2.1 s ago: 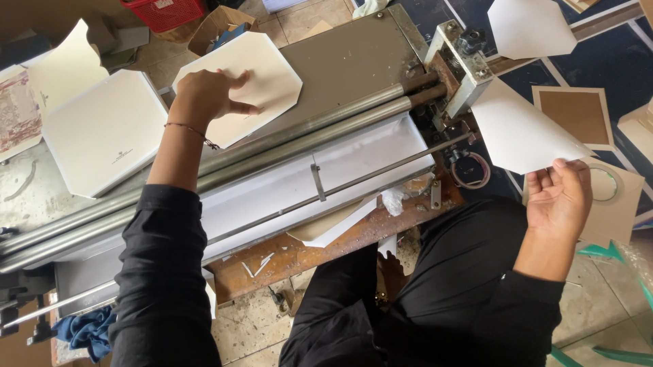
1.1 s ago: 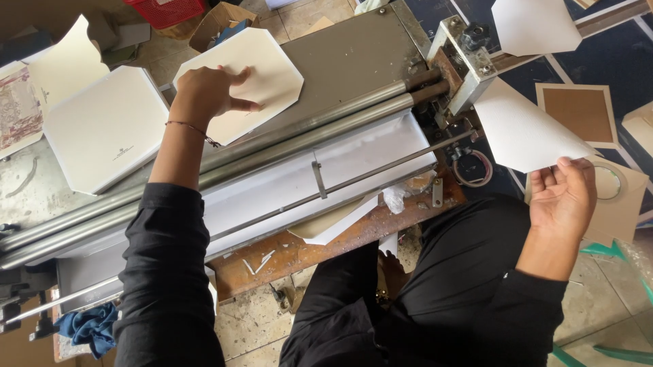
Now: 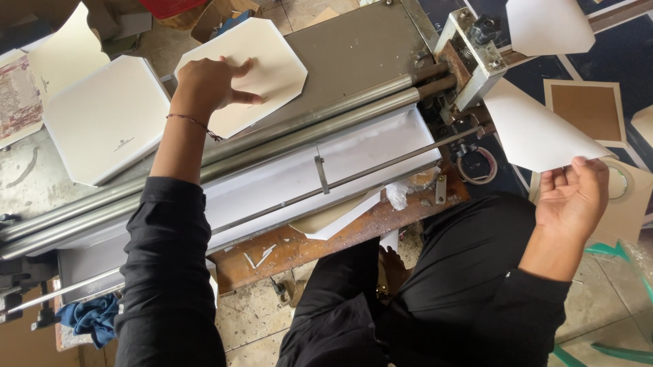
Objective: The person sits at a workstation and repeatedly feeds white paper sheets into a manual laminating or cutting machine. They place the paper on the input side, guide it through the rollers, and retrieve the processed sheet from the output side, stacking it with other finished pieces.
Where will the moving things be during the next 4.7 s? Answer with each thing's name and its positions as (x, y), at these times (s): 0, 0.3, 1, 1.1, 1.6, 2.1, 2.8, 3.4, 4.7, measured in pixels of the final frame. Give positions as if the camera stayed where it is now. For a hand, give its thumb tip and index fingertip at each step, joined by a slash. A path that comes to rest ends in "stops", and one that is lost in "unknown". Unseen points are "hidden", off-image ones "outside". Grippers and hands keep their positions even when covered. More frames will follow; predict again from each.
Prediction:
white octagonal paper sheet: (537, 133) (566, 117) (504, 17) (504, 17) (504, 17) (504, 17) (504, 17) hidden hidden
white octagonal paper sheet: (245, 76) (245, 75) (245, 72) (245, 71) (255, 76) (294, 105) (306, 204) (491, 69) (518, 68)
white octagonal paper sheet: (107, 119) (107, 119) (107, 119) (107, 119) (107, 119) (107, 119) (109, 119) (119, 103) (296, 109)
left hand: (264, 102)/(253, 60) (264, 101)/(254, 59) (266, 98)/(255, 56) (267, 98)/(256, 55) (283, 103)/(262, 62) (288, 97)/(283, 94) (185, 112)/(124, 99) (154, 109)/(143, 80) (299, 154)/(332, 118)
right hand: (574, 162)/(584, 168) (604, 153)/(614, 150) (554, 55)/(568, 66) (544, 64)/(563, 69) (539, 115)/(559, 92) (376, 176)/(378, 156) (350, 236)/(337, 234) (515, 131)/(534, 130) (528, 138)/(542, 140)

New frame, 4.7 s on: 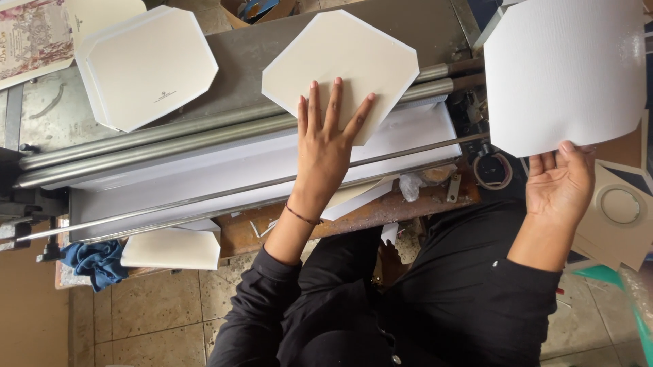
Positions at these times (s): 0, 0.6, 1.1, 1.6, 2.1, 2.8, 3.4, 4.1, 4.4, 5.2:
white octagonal paper sheet: (564, 73) (558, 72) (554, 71) (553, 75) (553, 80) (549, 80) (549, 82) hidden hidden (601, 22)
white octagonal paper sheet: (340, 77) (330, 79) (309, 80) (298, 87) (292, 94) (293, 99) (292, 100) (296, 97) stops
left hand: (330, 128)/(371, 95) (328, 128)/(363, 93) (364, 145)/(353, 90) (307, 127)/(341, 90) (314, 127)/(323, 86) (336, 136)/(326, 87) (361, 139)/(324, 84) (360, 143)/(329, 85) (360, 144)/(331, 88) (365, 138)/(325, 95)

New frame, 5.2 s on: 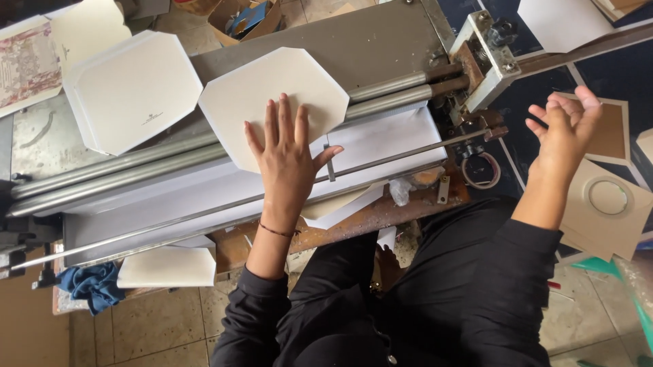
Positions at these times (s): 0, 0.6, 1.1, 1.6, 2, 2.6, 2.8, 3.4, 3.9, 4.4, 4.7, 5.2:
white octagonal paper sheet: (273, 108) (282, 107) (289, 102) (287, 103) (284, 103) (280, 103) (280, 104) (281, 103) (278, 81) (307, 68) (312, 106) (329, 171)
left hand: (345, 146)/(303, 107) (355, 150)/(314, 99) (363, 153)/(324, 100) (362, 154)/(323, 103) (361, 153)/(320, 102) (356, 149)/(316, 100) (355, 148)/(315, 100) (358, 151)/(316, 103) (335, 115)/(306, 94) (330, 94)/(313, 65) (252, 85)/(230, 66) (206, 111)/(170, 111)
right hand: (556, 104)/(577, 88) (548, 108)/(564, 88) (535, 104)/(522, 103) (534, 107)/(495, 120) (556, 122)/(503, 144) (550, 116)/(497, 139) (551, 115)/(497, 138) (549, 114)/(495, 137) (549, 115)/(494, 136) (511, 130)/(466, 140) (374, 158)/(378, 138) (366, 195)/(362, 197)

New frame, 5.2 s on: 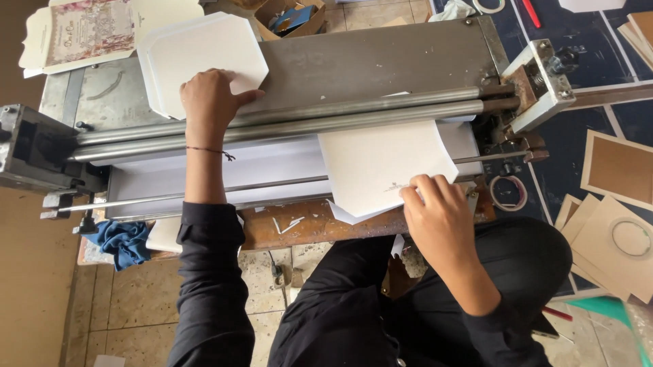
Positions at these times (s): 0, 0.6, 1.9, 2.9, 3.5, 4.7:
white octagonal paper sheet: (386, 163) (580, 90) (603, 94) stops
white octagonal paper sheet: (206, 63) (209, 61) (205, 59) (200, 56) (206, 54) (384, 117)
left hand: (263, 93)/(229, 88) (247, 103)/(234, 79) (240, 96)/(225, 79) (206, 80)/(215, 83) (224, 81)/(218, 82) (284, 75)/(272, 59)
right hand: (412, 194)/(408, 194) (623, 148)/(634, 147) (627, 106)/(637, 92) (616, 126)/(611, 114) (610, 127)/(602, 114) (404, 169)/(407, 153)

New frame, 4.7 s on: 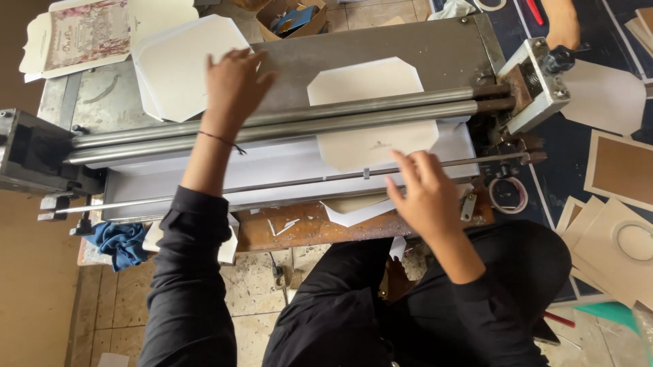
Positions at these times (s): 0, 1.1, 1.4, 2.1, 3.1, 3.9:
white octagonal paper sheet: (372, 114) (570, 72) (637, 30) (592, 38) stops
white octagonal paper sheet: (190, 67) (188, 53) (190, 48) (199, 49) (364, 99) (367, 149)
left hand: (277, 74)/(265, 58) (196, 79)/(192, 91) (207, 77)/(198, 83) (213, 77)/(206, 92) (327, 80)/(327, 74) (239, 97)/(209, 63)
right hand: (396, 168)/(399, 152) (629, 135)/(639, 137) outside (630, 103)/(650, 95) (404, 151)/(404, 137) (470, 150)/(449, 148)

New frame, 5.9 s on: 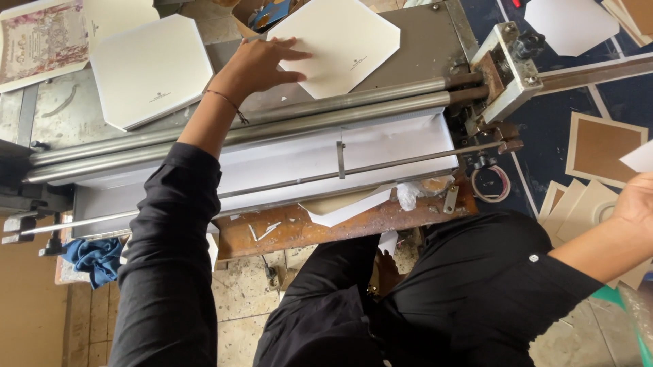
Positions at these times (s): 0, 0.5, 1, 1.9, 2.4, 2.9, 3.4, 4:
white octagonal paper sheet: hidden hidden hidden (601, 58) (572, 60) (575, 90) stops
white octagonal paper sheet: (335, 43) (333, 44) (339, 48) (340, 53) (341, 49) (339, 53) (344, 73) (355, 144)
left hand: (303, 76)/(309, 53) (329, 60)/(311, 32) (325, 64)/(318, 33) (322, 73)/(322, 39) (324, 73)/(322, 39) (324, 75)/(322, 41) (323, 90)/(330, 67) (298, 83)/(291, 65)

